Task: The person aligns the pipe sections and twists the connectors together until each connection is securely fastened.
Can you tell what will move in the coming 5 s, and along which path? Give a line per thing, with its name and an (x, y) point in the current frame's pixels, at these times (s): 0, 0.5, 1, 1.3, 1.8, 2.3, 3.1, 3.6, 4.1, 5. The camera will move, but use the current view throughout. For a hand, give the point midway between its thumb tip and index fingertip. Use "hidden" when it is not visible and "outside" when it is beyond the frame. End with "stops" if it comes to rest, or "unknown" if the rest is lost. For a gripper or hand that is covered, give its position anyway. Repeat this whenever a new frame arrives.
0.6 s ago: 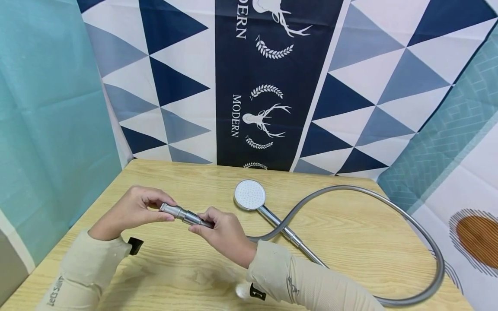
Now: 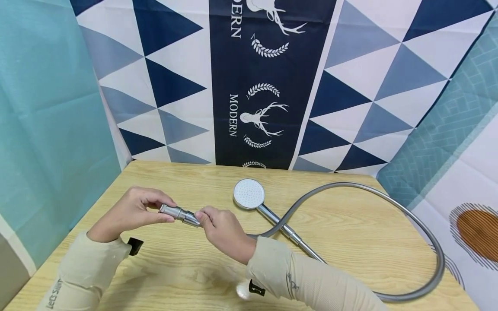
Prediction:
chrome pipe fitting: (170, 211) (171, 210) (177, 202) (178, 203) (178, 203) (179, 206) stops
left hand: (184, 215) (185, 212) (190, 204) (191, 205) (191, 204) (192, 207) (196, 209) (197, 209) (194, 209) (193, 209)

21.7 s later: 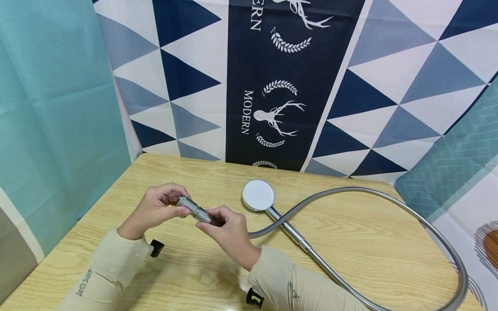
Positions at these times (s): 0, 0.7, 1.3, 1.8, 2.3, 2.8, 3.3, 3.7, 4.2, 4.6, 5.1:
chrome pipe fitting: (187, 204) (187, 204) (188, 204) (188, 204) (189, 205) (188, 205) (188, 207) (192, 206) (197, 211) (200, 212) (203, 211)
gray shower hose with chrome connector: (204, 216) (203, 216) (204, 216) (204, 217) (204, 217) (204, 217) (204, 219) (207, 218) (213, 221) (217, 225) (220, 224)
left hand: (198, 205) (198, 205) (199, 206) (199, 206) (199, 206) (199, 206) (200, 208) (203, 207) (208, 212) (210, 213) (213, 213)
right hand: (207, 219) (208, 219) (208, 219) (207, 219) (207, 220) (207, 220) (207, 222) (211, 222) (220, 223) (223, 231) (226, 229)

